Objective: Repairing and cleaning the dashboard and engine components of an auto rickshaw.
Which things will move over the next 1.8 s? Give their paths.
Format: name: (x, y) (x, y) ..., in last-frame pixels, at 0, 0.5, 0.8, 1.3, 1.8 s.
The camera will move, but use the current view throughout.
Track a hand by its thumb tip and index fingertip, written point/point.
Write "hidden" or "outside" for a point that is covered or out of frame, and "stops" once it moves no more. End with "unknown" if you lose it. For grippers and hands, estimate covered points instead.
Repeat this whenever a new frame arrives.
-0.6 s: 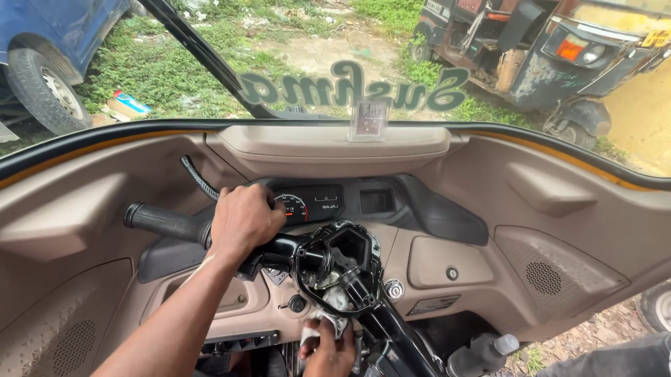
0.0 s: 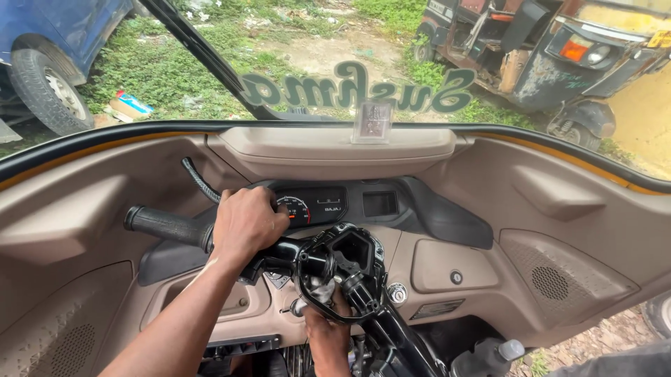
white cleaning rag: (318, 296) (316, 295) (312, 293) (303, 297) (319, 322)
right hand: (306, 298)/(313, 276) (301, 312)/(324, 280) (298, 302)/(299, 299) (298, 310)/(326, 280) (312, 322)/(317, 310)

